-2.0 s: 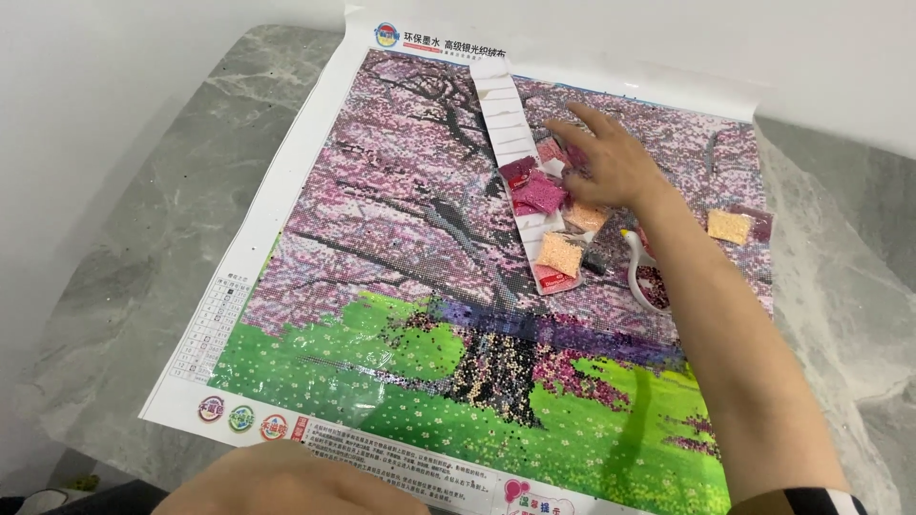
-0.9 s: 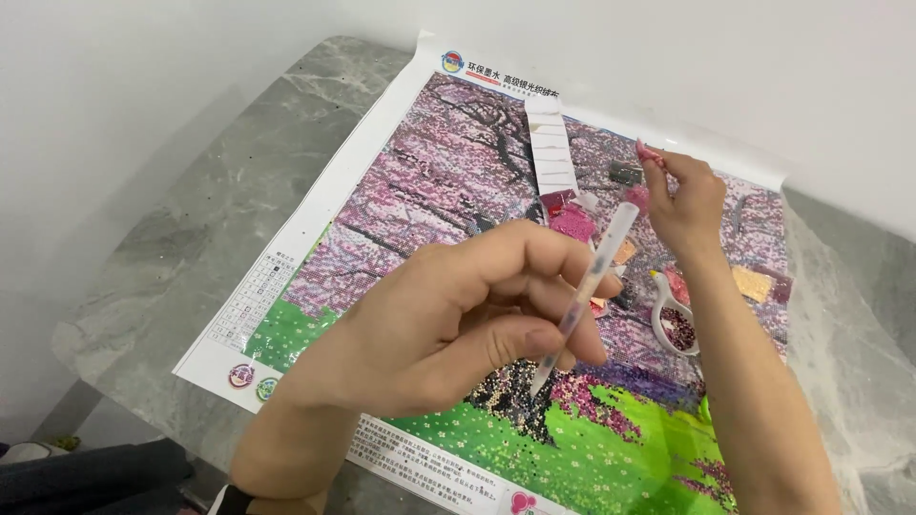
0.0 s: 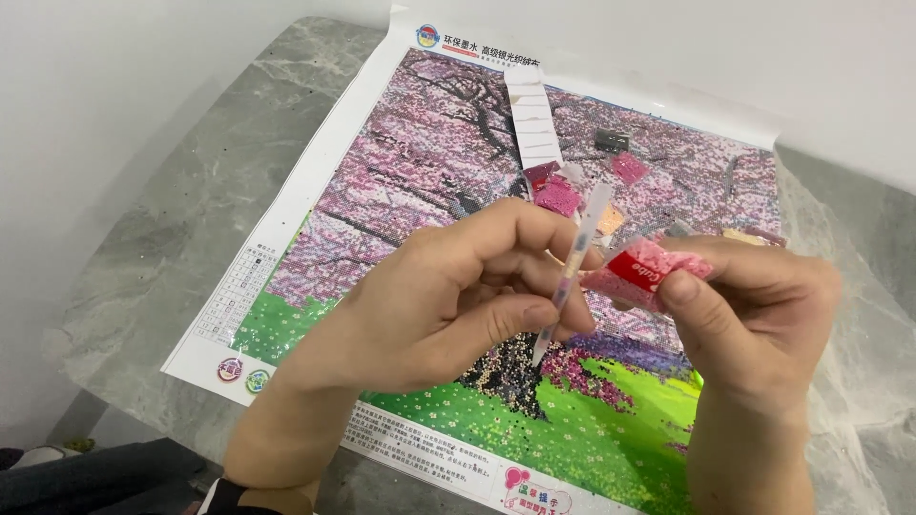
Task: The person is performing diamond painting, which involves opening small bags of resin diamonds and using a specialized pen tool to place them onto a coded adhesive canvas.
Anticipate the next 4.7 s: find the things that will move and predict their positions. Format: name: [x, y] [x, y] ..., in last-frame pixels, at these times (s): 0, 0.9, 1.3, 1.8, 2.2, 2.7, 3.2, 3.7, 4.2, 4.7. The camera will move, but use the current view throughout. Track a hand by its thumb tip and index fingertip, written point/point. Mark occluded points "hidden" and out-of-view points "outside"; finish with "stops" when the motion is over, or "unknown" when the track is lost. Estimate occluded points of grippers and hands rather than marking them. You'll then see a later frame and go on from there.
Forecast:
translucent diamond painting pen: [572, 269] [560, 269] [565, 275] [566, 272] [566, 276] [565, 275] [553, 273] [560, 272] [560, 278] [564, 282]
coral pink diamond bag with red label: [644, 272] [624, 204] [645, 196] stops
light peach diamond bag: [586, 247] [586, 247] [586, 259] [590, 246] hidden hidden hidden [609, 277] stops
black diamond bag: [615, 258] [615, 258] [615, 258] [615, 258] [615, 258] [598, 241] [606, 244] [617, 250] stops
right hand: [676, 279]/[661, 256] [618, 217]/[620, 213] [580, 272]/[591, 255] [586, 253]/[591, 250] [626, 212]/[641, 242] [596, 259]/[608, 246] [576, 228]/[579, 232] [644, 211]/[659, 201] [608, 219]/[605, 218] [617, 215]/[622, 213]

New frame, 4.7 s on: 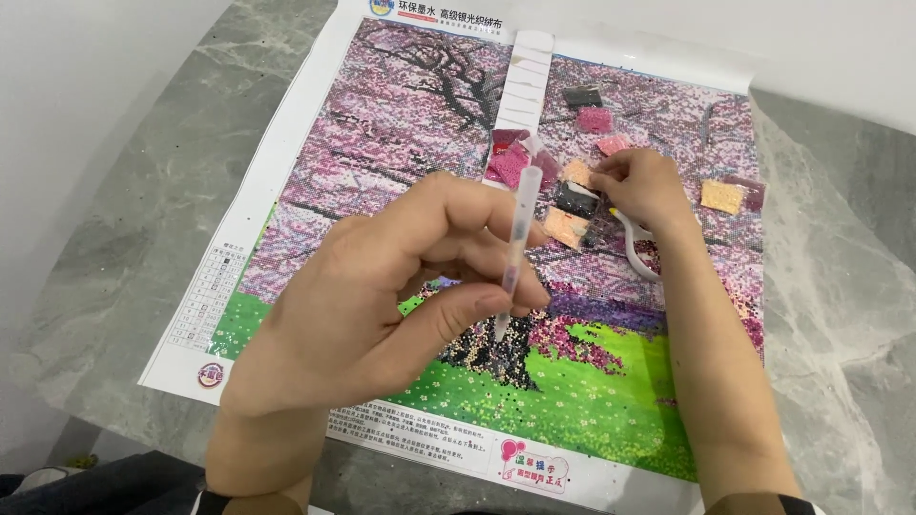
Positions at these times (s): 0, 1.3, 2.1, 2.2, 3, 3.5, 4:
translucent diamond painting pen: [517, 250] [528, 252] [542, 226] [546, 226] [553, 264] [528, 261] [550, 267]
yellow diamond bag: [721, 196] [676, 171] [586, 279] [596, 270] [612, 270] [700, 186] [713, 207]
left hand: [507, 295]/[517, 237] [512, 299]/[528, 229] [515, 280]/[550, 247] [524, 286]/[547, 252] [560, 327]/[555, 264] [547, 320]/[544, 256] [553, 320]/[563, 254]
right hand: [591, 175]/[596, 173] [697, 146]/[697, 148] [621, 244]/[622, 198] [648, 233]/[650, 172] [689, 235]/[712, 193] [709, 149]/[713, 150] [579, 182]/[594, 175]

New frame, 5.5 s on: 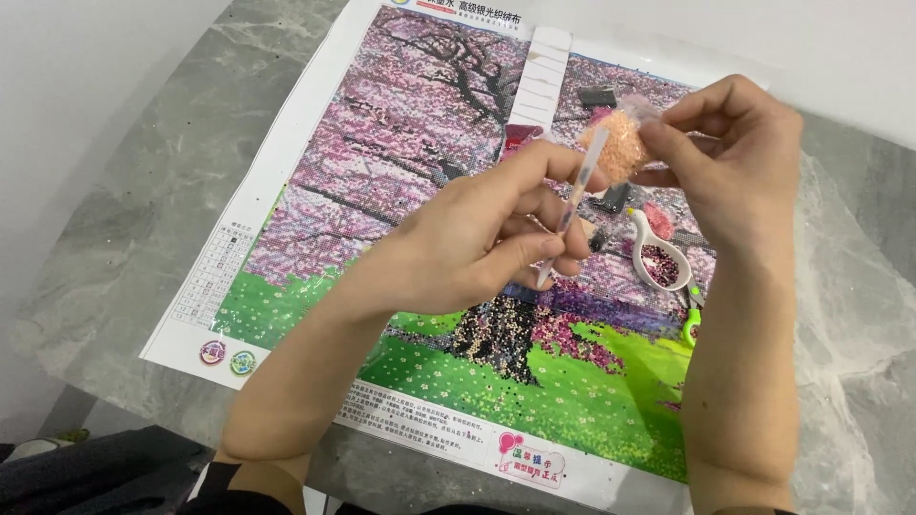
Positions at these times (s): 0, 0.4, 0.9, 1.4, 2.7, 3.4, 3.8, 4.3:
translucent diamond painting pen: [574, 203] [596, 216] [558, 201] [559, 214] [538, 281] [542, 286] [525, 272] [534, 247]
peach diamond bag: hidden [637, 226] [615, 234] [623, 226] [583, 311] [595, 315] [598, 311] [625, 290]
left hand: [556, 236]/[599, 191] [588, 270]/[605, 165] [586, 250]/[589, 216] [581, 263]/[584, 227] [486, 244]/[530, 260] [517, 266]/[539, 275] [492, 252]/[513, 252] [501, 265]/[491, 263]
right hand: [640, 128]/[668, 127] [660, 187]/[700, 174] [652, 260]/[686, 169] [625, 236]/[656, 191] [586, 334]/[591, 245] [578, 341]/[584, 250] [589, 334]/[599, 245] [622, 303]/[666, 212]

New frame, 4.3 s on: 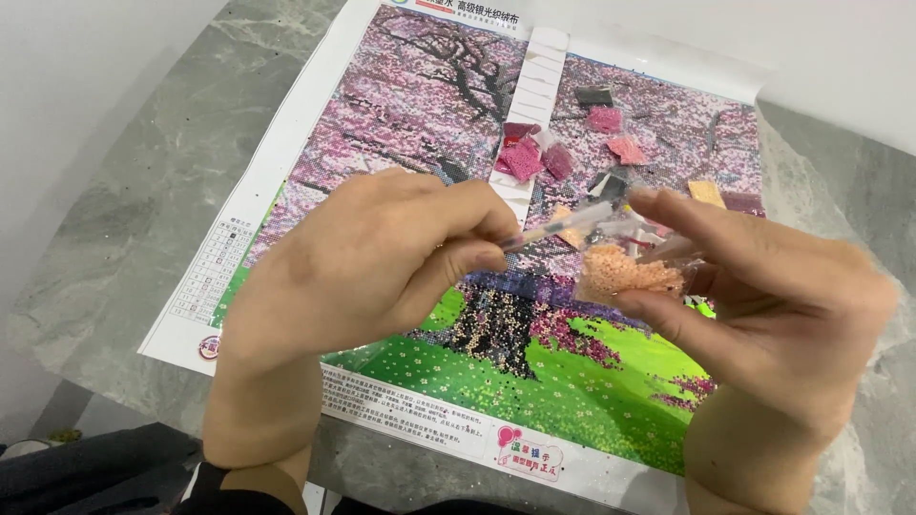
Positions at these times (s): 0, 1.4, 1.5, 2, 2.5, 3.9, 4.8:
translucent diamond painting pen: [537, 235] [541, 278] [539, 278] [529, 273] [544, 286] [544, 242] [544, 248]
peach diamond bag: [627, 270] [596, 304] [597, 304] [607, 302] [590, 304] [633, 289] [618, 284]
left hand: [504, 252]/[494, 250] [519, 273]/[526, 277] [517, 272]/[524, 276] [504, 270]/[514, 268] [525, 278]/[525, 286] [526, 289]/[522, 268] [514, 257]/[522, 245]
right hand: [620, 292]/[663, 202] [580, 337]/[589, 254] [581, 337]/[590, 253] [591, 333]/[610, 252] [576, 329]/[582, 253] [617, 313]/[653, 225] [597, 316]/[629, 226]

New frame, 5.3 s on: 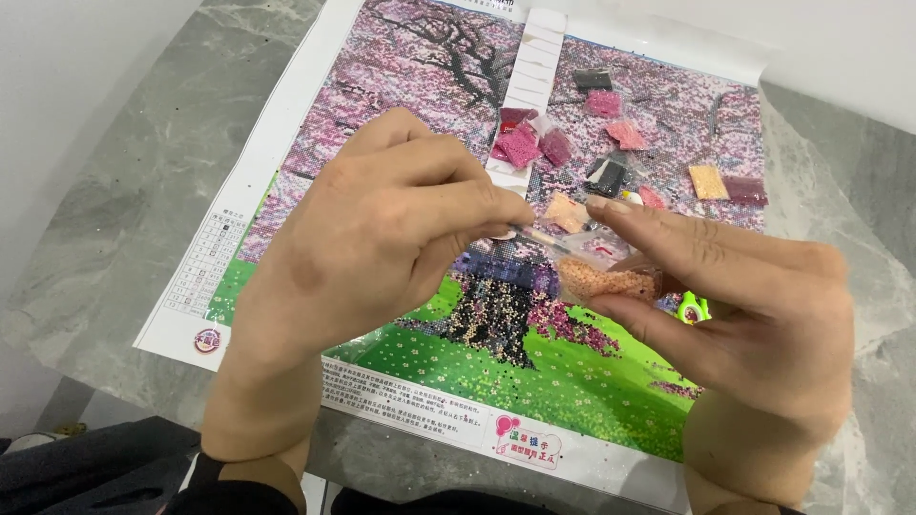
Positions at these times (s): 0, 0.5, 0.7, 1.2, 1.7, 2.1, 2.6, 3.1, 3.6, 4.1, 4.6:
translucent diamond painting pen: [535, 235] [533, 231] [533, 232] [533, 228] [532, 221] [536, 185] [524, 186] [542, 197] [547, 237] [565, 271] [565, 267]
peach diamond bag: [605, 276] [611, 277] [612, 277] [612, 276] [622, 273] [629, 271] [647, 268] [642, 267] [621, 283] [602, 288] [605, 287]
left hand: [503, 213]/[527, 216] [500, 209]/[518, 214] [498, 209]/[515, 211] [496, 202]/[515, 201] [492, 204]/[511, 201] [491, 195]/[499, 195] [516, 215]/[524, 207] [518, 225]/[519, 222] [509, 221]/[524, 222] [494, 240]/[534, 246] [507, 238]/[542, 242]
right hand: [589, 304]/[614, 216] [592, 309]/[622, 219] [593, 309]/[625, 220] [594, 305]/[623, 218] [600, 303]/[635, 209] [614, 295]/[652, 204] [635, 288]/[679, 192] [626, 283]/[666, 195] [602, 314]/[627, 224] [581, 308]/[585, 233] [584, 310]/[592, 231]

